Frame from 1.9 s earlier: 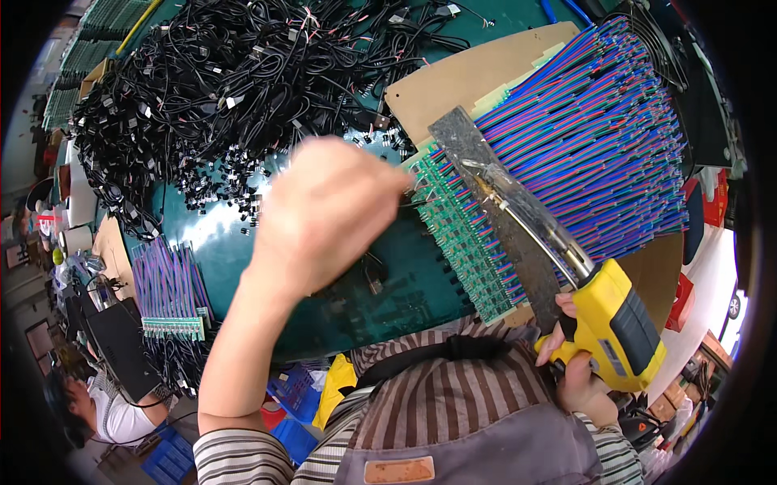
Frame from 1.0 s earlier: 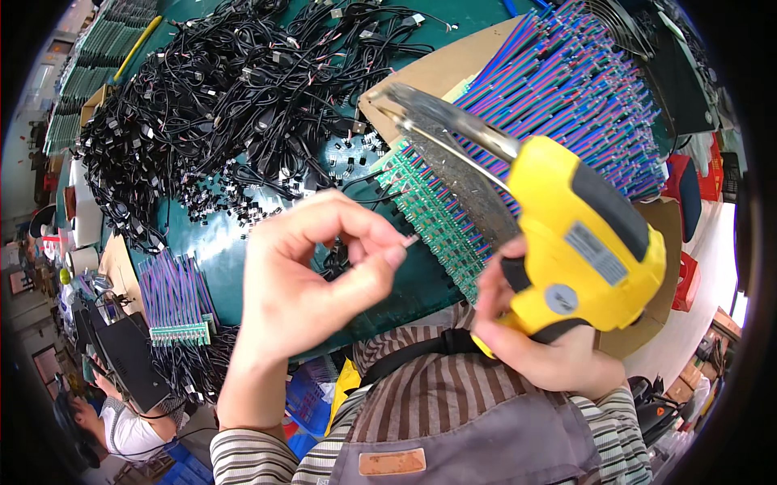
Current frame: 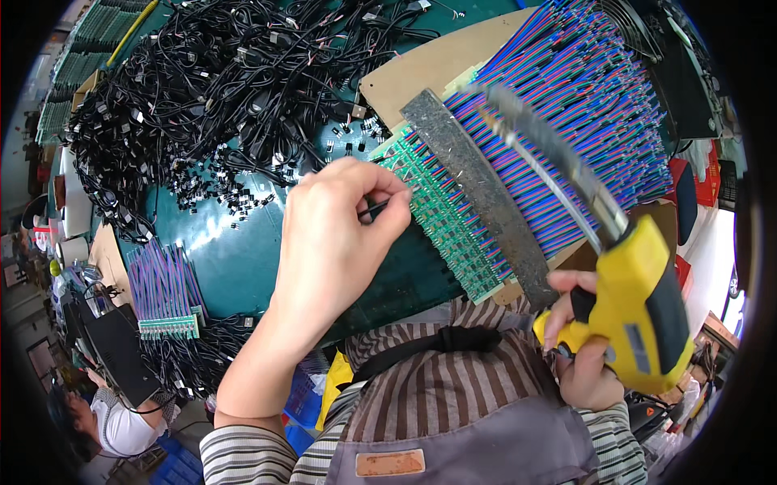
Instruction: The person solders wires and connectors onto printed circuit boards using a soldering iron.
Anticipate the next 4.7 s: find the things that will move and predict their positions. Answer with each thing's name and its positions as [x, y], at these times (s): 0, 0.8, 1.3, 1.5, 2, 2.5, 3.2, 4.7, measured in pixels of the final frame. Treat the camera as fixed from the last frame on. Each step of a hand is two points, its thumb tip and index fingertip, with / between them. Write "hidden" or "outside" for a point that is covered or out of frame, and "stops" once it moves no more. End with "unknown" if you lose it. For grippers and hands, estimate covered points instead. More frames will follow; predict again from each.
yellow soldering gun: [629, 279] [565, 298] [585, 295] [586, 296] [587, 296] [568, 299] [597, 292] [596, 293]
black USB cable: [370, 212] [377, 194] [377, 193] [379, 195] [379, 198] [357, 259] [359, 266] hidden
left hand: [396, 198]/[387, 192] [398, 191]/[389, 183] [398, 192]/[389, 185] [396, 194]/[390, 183] [403, 198]/[406, 186] [397, 197]/[394, 189] [400, 198]/[397, 191] [373, 203]/[396, 195]
right hand: [587, 351]/[565, 268] [530, 349]/[531, 325] [545, 331]/[539, 325] [547, 335]/[540, 332] [555, 368]/[545, 302] [536, 350]/[538, 325] [571, 362]/[558, 294] [574, 353]/[556, 293]

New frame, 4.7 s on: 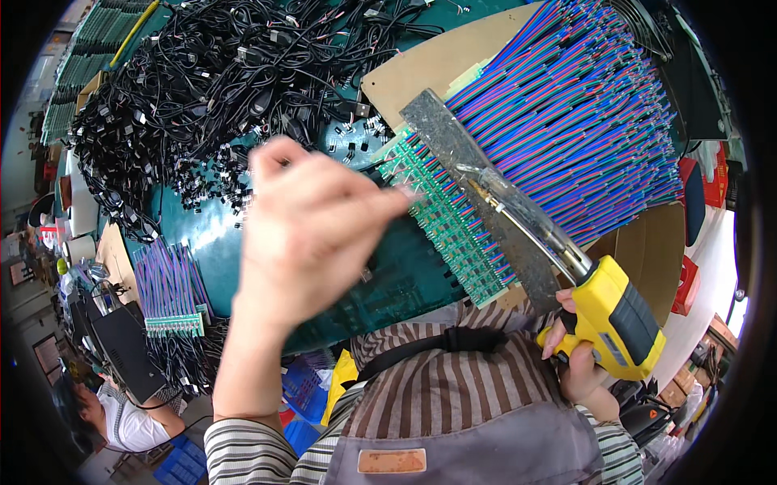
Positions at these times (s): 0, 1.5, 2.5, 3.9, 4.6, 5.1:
yellow soldering gun: [601, 298] [569, 312] [582, 312] [576, 316] [591, 312] [571, 314]
black USB cable: [368, 261] [374, 210] hidden [398, 227] stops
left hand: [374, 205]/[397, 198] [399, 217]/[413, 204] [408, 212]/[414, 209] [408, 217]/[405, 215] stops
right hand: [576, 360]/[561, 297] [535, 358]/[538, 341] [550, 356]/[544, 341] [536, 360]/[540, 344] [553, 357]/[546, 339] [536, 360]/[540, 337]

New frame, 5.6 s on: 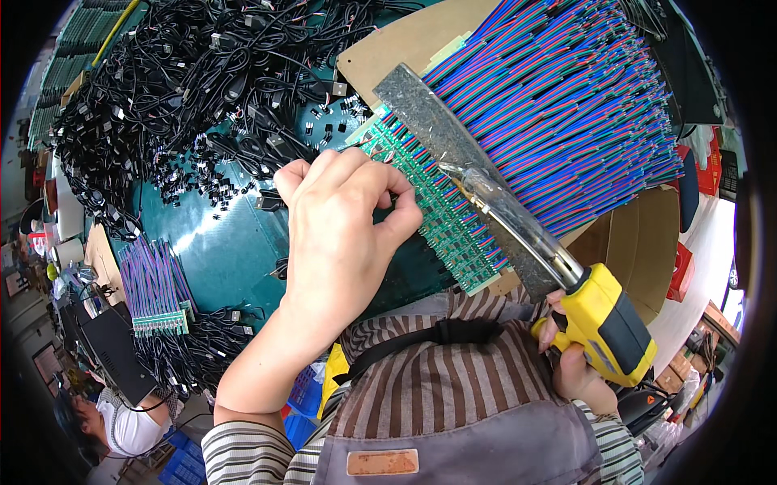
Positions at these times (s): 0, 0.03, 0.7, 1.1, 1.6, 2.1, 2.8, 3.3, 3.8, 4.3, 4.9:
yellow soldering gun: [591, 303] [591, 303] [594, 304] [590, 306] [586, 308] [577, 303] [567, 306] [564, 310] [574, 315] stops
black USB cable: [365, 214] [364, 214] [341, 214] [336, 219] [366, 216] [362, 218] [370, 214] [370, 211] [372, 211] hidden hidden
right hand: [556, 346]/[546, 332] [556, 346]/[546, 332] [560, 343]/[548, 330] [553, 349]/[545, 333] [549, 353]/[543, 339] [544, 349]/[539, 326] [535, 352]/[537, 331] [536, 344]/[538, 322] [540, 344]/[540, 322] [539, 350]/[540, 322] [534, 354]/[538, 323]

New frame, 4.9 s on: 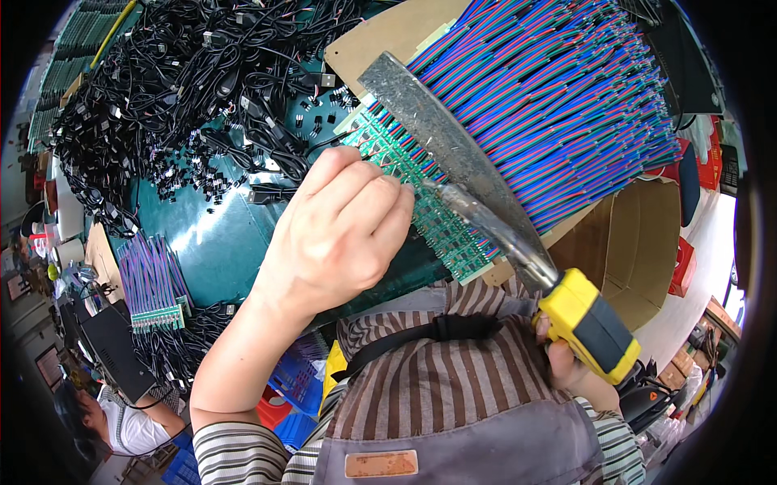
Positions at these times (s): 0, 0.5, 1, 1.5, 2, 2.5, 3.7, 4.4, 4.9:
yellow soldering gun: [572, 306] [591, 306] [598, 303] [596, 300] [587, 304] [577, 304] [574, 309] [568, 310] [585, 314]
black USB cable: hidden hidden hidden [301, 90] [361, 209] [397, 191] [395, 192] [410, 194] hidden
left hand: [394, 218]/[406, 191] [393, 220]/[407, 190] [386, 209]/[402, 197] [284, 89]/[284, 77] [379, 215]/[397, 193] [378, 227]/[406, 194] [382, 225]/[406, 196] [402, 234]/[415, 204] [399, 223]/[413, 204]
right hand: [533, 348]/[536, 317] [559, 350]/[546, 321] [565, 338]/[547, 328] [561, 336]/[545, 322] [553, 339]/[543, 327] [545, 345]/[540, 326] [542, 351]/[540, 321] [537, 352]/[540, 326] [545, 354]/[546, 331]

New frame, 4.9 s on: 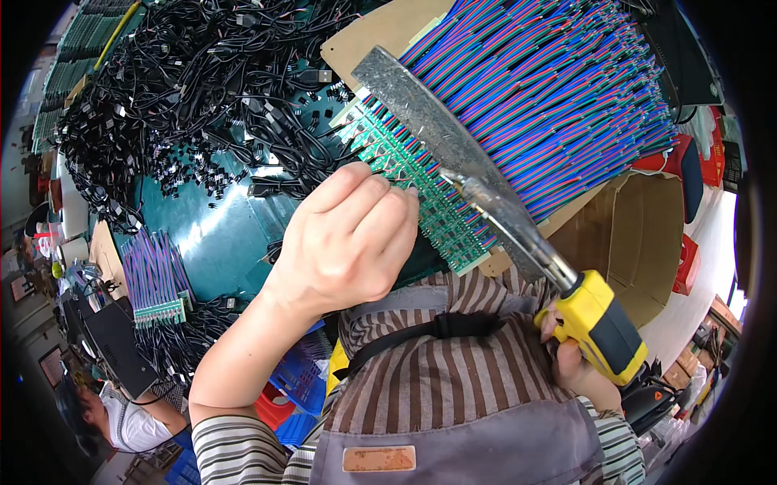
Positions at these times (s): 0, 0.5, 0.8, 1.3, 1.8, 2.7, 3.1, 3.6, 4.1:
yellow soldering gun: [588, 308] [596, 296] [600, 291] [596, 293] [591, 211] [567, 193] [634, 226] [602, 311] [580, 310]
black USB cable: hidden hidden hidden [251, 101] [294, 259] [398, 309] [353, 253] [404, 192] [400, 196]
left hand: [398, 215]/[410, 195] [402, 223]/[413, 197] [404, 221]/[411, 203] [263, 98]/[270, 85] [333, 206]/[350, 186] [433, 302]/[432, 293] [387, 253]/[403, 227] [392, 219]/[408, 196] [397, 221]/[412, 202]
right hand: [548, 349]/[548, 326] [571, 332]/[550, 317] [575, 348]/[561, 275] [575, 346]/[555, 286] [495, 318]/[517, 223] [480, 286]/[487, 230] [557, 292]/[555, 225] [559, 336]/[554, 315] [536, 350]/[540, 323]

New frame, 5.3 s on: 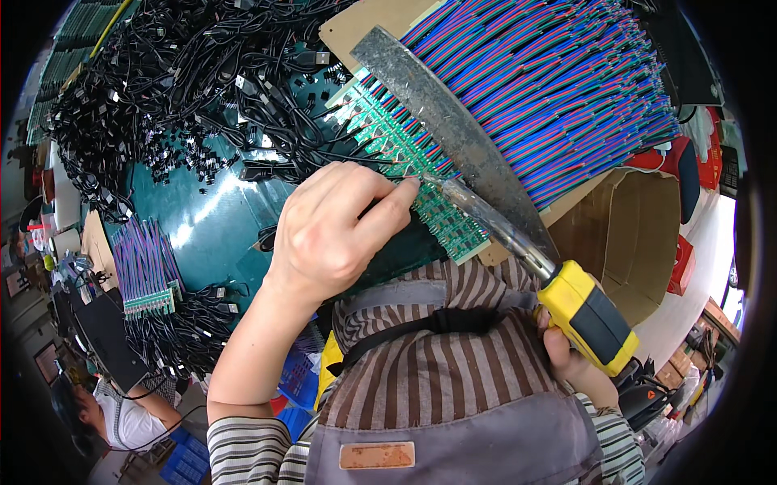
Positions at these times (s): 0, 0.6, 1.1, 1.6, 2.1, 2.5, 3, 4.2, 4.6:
yellow soldering gun: [568, 297] [670, 310] [684, 243] [572, 310] [566, 306] [590, 310] [600, 284] [597, 278] [613, 247]
black USB cable: [370, 206] [361, 208] [382, 194] [402, 181] [404, 181] [403, 180] [399, 186] [323, 233] hidden
black USB cable: hidden hidden hidden hidden hidden hidden hidden outside [232, 228]
left hand: [395, 206]/[413, 184] [387, 209]/[404, 183] [366, 208]/[388, 183] [391, 207]/[408, 188] [393, 218]/[413, 190] [393, 219]/[413, 188] [393, 229]/[409, 195] outside [292, 122]/[313, 90]
right hand: [532, 332]/[538, 306] [633, 336]/[623, 280] [656, 250]/[663, 225] [534, 333]/[539, 309] [530, 335]/[538, 309] [539, 339]/[539, 317] [562, 328]/[556, 267] [570, 315]/[561, 260] [510, 346]/[552, 262]

